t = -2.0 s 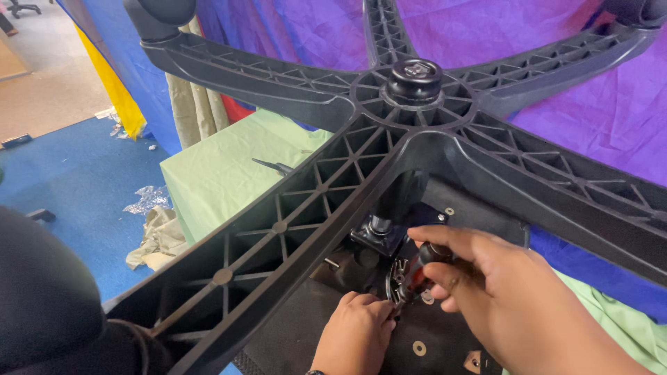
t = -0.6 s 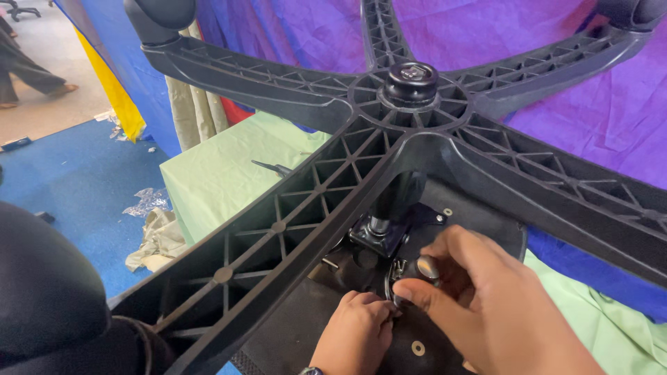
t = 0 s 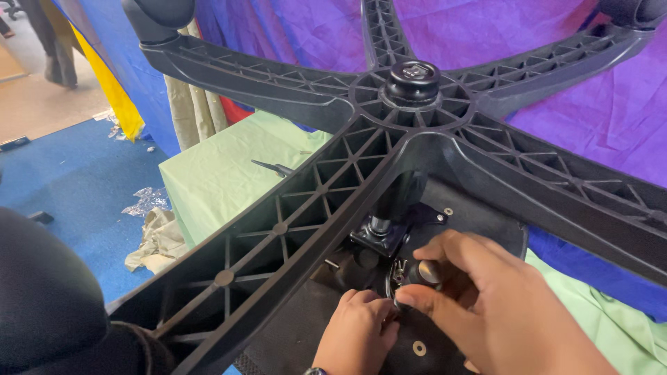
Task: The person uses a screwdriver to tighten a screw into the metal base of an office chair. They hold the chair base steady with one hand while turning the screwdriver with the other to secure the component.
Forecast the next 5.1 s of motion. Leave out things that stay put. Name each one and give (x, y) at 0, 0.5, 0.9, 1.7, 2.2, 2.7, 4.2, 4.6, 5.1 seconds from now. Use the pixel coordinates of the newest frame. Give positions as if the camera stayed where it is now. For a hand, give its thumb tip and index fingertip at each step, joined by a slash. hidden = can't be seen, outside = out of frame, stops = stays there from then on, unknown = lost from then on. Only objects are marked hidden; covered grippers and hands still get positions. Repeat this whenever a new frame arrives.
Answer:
red and black screwdriver: (421, 276) (414, 272) (419, 277) (423, 275) (417, 282) (431, 277) (430, 289) (430, 281) (424, 289)
left hand: (392, 329)/(393, 316) (394, 325)/(397, 315) (390, 327)/(389, 314) (390, 331)/(394, 315) (407, 318)/(404, 313) (404, 323)/(402, 309) (396, 325)/(400, 309) (394, 327)/(392, 314) (391, 329)/(395, 315)
right hand: (411, 298)/(422, 263) (420, 283)/(410, 242) (432, 286)/(422, 241) (424, 281)/(421, 246) (433, 289)/(417, 247) (430, 284)/(438, 250) (420, 305)/(423, 265) (428, 301)/(439, 281) (418, 300)/(416, 263)

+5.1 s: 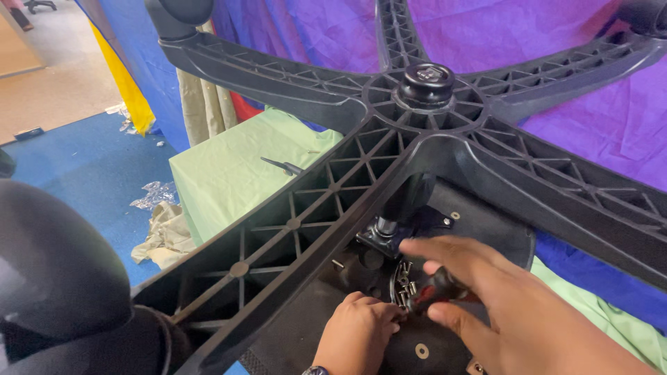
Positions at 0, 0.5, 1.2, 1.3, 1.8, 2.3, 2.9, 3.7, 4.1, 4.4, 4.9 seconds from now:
red and black screwdriver: (432, 291) (436, 285) (420, 301) (419, 302) (430, 283) (435, 292) (436, 281) (421, 299) (414, 300) (432, 296) (423, 283)
left hand: (396, 330)/(401, 316) (396, 329)/(401, 317) (399, 327)/(398, 315) (399, 327)/(400, 318) (397, 327)/(402, 312) (401, 323)/(401, 306) (401, 324)/(404, 304) (418, 322)/(424, 301) (397, 325)/(398, 315) stops
right hand: (426, 302)/(425, 265) (413, 296)/(436, 254) (421, 312)/(403, 282) (424, 323)/(414, 304) (421, 293)/(430, 266) (423, 311)/(429, 277) (425, 290)/(438, 257) (447, 323)/(424, 302) (417, 292)/(431, 294) (424, 312)/(426, 280) (414, 289)/(434, 286)

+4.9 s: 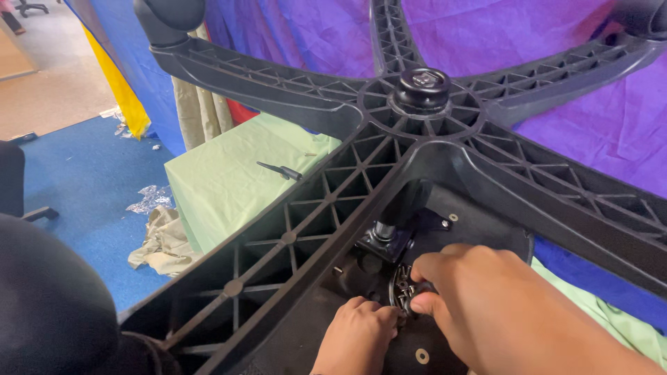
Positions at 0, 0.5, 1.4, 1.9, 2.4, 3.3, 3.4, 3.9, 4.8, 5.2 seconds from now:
red and black screwdriver: (422, 291) (421, 301) (419, 291) (420, 299) (421, 280) (425, 302) (436, 292) (427, 296) stops
left hand: (394, 332)/(394, 318) (390, 335)/(396, 320) (395, 329)/(395, 322) (404, 335)/(398, 326) (399, 333)/(396, 321) (395, 333)/(397, 321) (393, 335)/(399, 320) (393, 336)/(399, 322) (395, 330)/(402, 318) (419, 326)/(416, 308)
right hand: (414, 297)/(434, 294) (440, 310)/(421, 279) (407, 303)/(418, 284) (405, 303)/(399, 255) (418, 300)/(438, 285) (435, 310)/(431, 290) (429, 309)/(470, 308) (443, 307)/(454, 292) (422, 299)/(470, 304) (431, 298)/(474, 309)

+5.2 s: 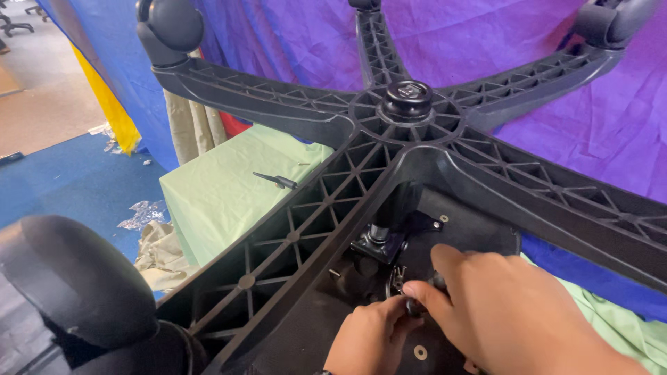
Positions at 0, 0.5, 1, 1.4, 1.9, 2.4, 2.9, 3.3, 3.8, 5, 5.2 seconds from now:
red and black screwdriver: (426, 293) (423, 299) (418, 303) (433, 311) (429, 298) (423, 298) (417, 306) (418, 302) (422, 316) (427, 280) (429, 282)
left hand: (417, 323)/(413, 306) (406, 316)/(407, 310) (408, 325)/(412, 308) (405, 333)/(402, 324) (404, 329)/(404, 311) (402, 332)/(401, 319) (395, 332)/(395, 322) (394, 333)/(394, 320) (397, 333)/(397, 324) (400, 324)/(398, 317) (401, 324)/(399, 316)
right hand: (427, 294)/(467, 302) (457, 328)/(425, 310) (420, 316)/(440, 304) (450, 331)/(430, 312) (430, 312)/(429, 291) (423, 315)/(434, 297) (423, 326)/(427, 302) (413, 315)/(430, 294) (442, 342)/(428, 321) (429, 299)/(428, 284) (407, 291)/(419, 272)

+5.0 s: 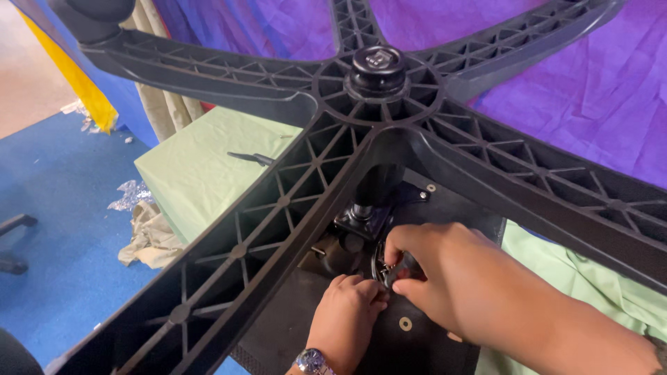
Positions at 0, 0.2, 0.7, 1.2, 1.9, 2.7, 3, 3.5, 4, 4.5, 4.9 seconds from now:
red and black screwdriver: (401, 270) (403, 272) (414, 279) (405, 257) (394, 269) (413, 256) (411, 272) (393, 269) (397, 262) (397, 255) (392, 260)
right hand: (402, 290)/(403, 274) (379, 283)/(392, 262) (409, 302)/(397, 245) (384, 270)/(398, 252) (377, 286)/(368, 246) (390, 262)/(413, 232) (412, 297)/(396, 253) (388, 288)/(392, 246) (397, 287)/(392, 231) (390, 268)/(388, 241) (377, 281)/(388, 256)

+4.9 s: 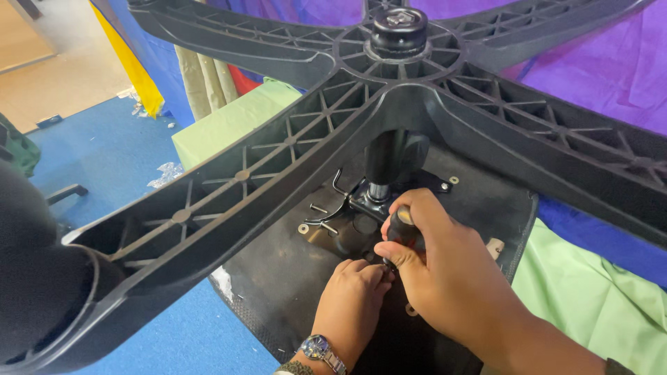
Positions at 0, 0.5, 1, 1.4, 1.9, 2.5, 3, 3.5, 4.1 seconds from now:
red and black screwdriver: (401, 231) (404, 240) (401, 247) (408, 240) (409, 242) (410, 235) (407, 257) (420, 247) (405, 266)
right hand: (384, 250)/(397, 227) (382, 256)/(387, 215) (403, 261)/(388, 231) (387, 253)/(401, 215) (393, 257)/(392, 214) (399, 255)/(417, 223) (402, 273)/(386, 244) (403, 266)/(413, 237) (402, 287)/(392, 269)

